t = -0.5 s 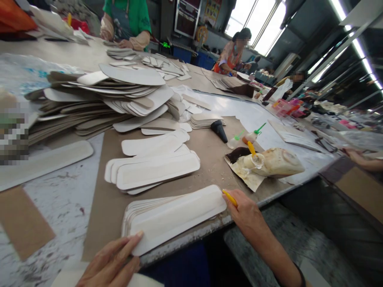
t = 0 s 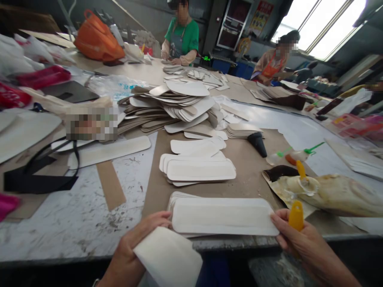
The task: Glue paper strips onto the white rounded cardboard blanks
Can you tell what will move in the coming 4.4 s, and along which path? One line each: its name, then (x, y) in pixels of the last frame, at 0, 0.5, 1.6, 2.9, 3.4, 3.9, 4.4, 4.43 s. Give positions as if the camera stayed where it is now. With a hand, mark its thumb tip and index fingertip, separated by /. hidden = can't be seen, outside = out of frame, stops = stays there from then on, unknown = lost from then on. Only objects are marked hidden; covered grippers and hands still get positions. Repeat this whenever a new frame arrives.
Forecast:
yellow-handled glue brush: (296, 218) (274, 199) (278, 178) (228, 229) (262, 234) (243, 240) (248, 235) (252, 236)
bundle of paper strips: (168, 259) (143, 203) hidden (160, 213) (159, 212) stops
white rounded cardboard blank: (224, 217) (203, 206) (198, 167) stops
thin white paper strip: (224, 217) (202, 206) (198, 167) stops
left hand: (166, 236)/(171, 228) (168, 200)/(164, 198) unknown
right hand: (268, 213)/(272, 222) (253, 195)/(255, 207) (271, 158)/(260, 167) (220, 219)/(219, 227) (250, 224)/(246, 222) (234, 227)/(230, 225) (233, 220)/(231, 222) (236, 221)/(234, 223)

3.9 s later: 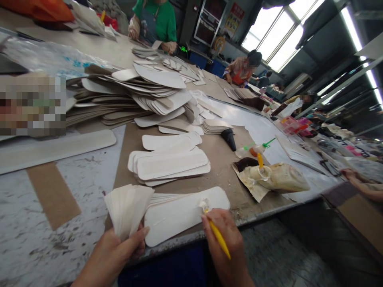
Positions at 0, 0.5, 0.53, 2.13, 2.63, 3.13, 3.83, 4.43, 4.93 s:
yellow-handled glue brush: (215, 230) (220, 224) (223, 225) (207, 235) (174, 202) (172, 203) (224, 202) (226, 200) (231, 210)
bundle of paper strips: (127, 218) (127, 217) (126, 217) (125, 208) (122, 207) (120, 210) (122, 210) (124, 210) (114, 217)
white rounded cardboard blank: (188, 214) (188, 214) (188, 214) (188, 214) (188, 214) (188, 214) (188, 214) (188, 214) (180, 215)
thin white paper strip: hidden hidden hidden (198, 240) (185, 219) (184, 219) (181, 214) (183, 215) (180, 213)
right hand: (208, 219)/(204, 218) (207, 213)/(206, 215) (210, 214)/(208, 215) (190, 237)/(198, 248) (169, 209)/(176, 216) (168, 211)/(173, 216) (220, 202)/(222, 207) (224, 199)/(225, 204) (228, 208)/(222, 206)

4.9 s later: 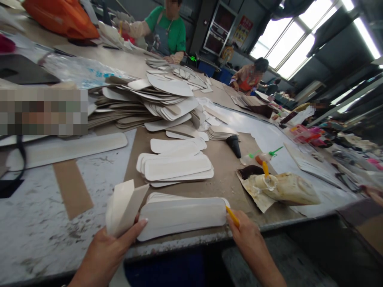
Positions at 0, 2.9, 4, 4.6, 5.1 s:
yellow-handled glue brush: (234, 218) (286, 178) (238, 209) (193, 222) (222, 222)
bundle of paper strips: (124, 212) hidden (134, 204) stops
white rounded cardboard blank: (183, 217) (167, 152) stops
thin white paper strip: (183, 216) (167, 152) stops
right hand: (231, 216)/(226, 213) (276, 173)/(277, 177) (230, 203)/(229, 204) (184, 215)/(183, 219) (214, 215)/(214, 218)

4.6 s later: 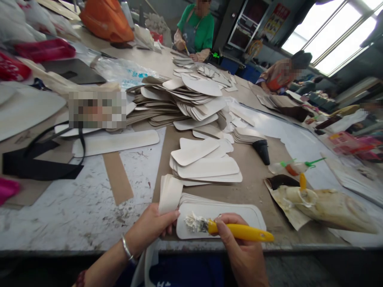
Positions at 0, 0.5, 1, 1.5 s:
yellow-handled glue brush: (230, 230) (259, 235) (285, 240) (225, 238)
right hand: (220, 221)/(218, 224) (249, 225)/(247, 228) (272, 228)/(269, 229) (221, 229)/(217, 232)

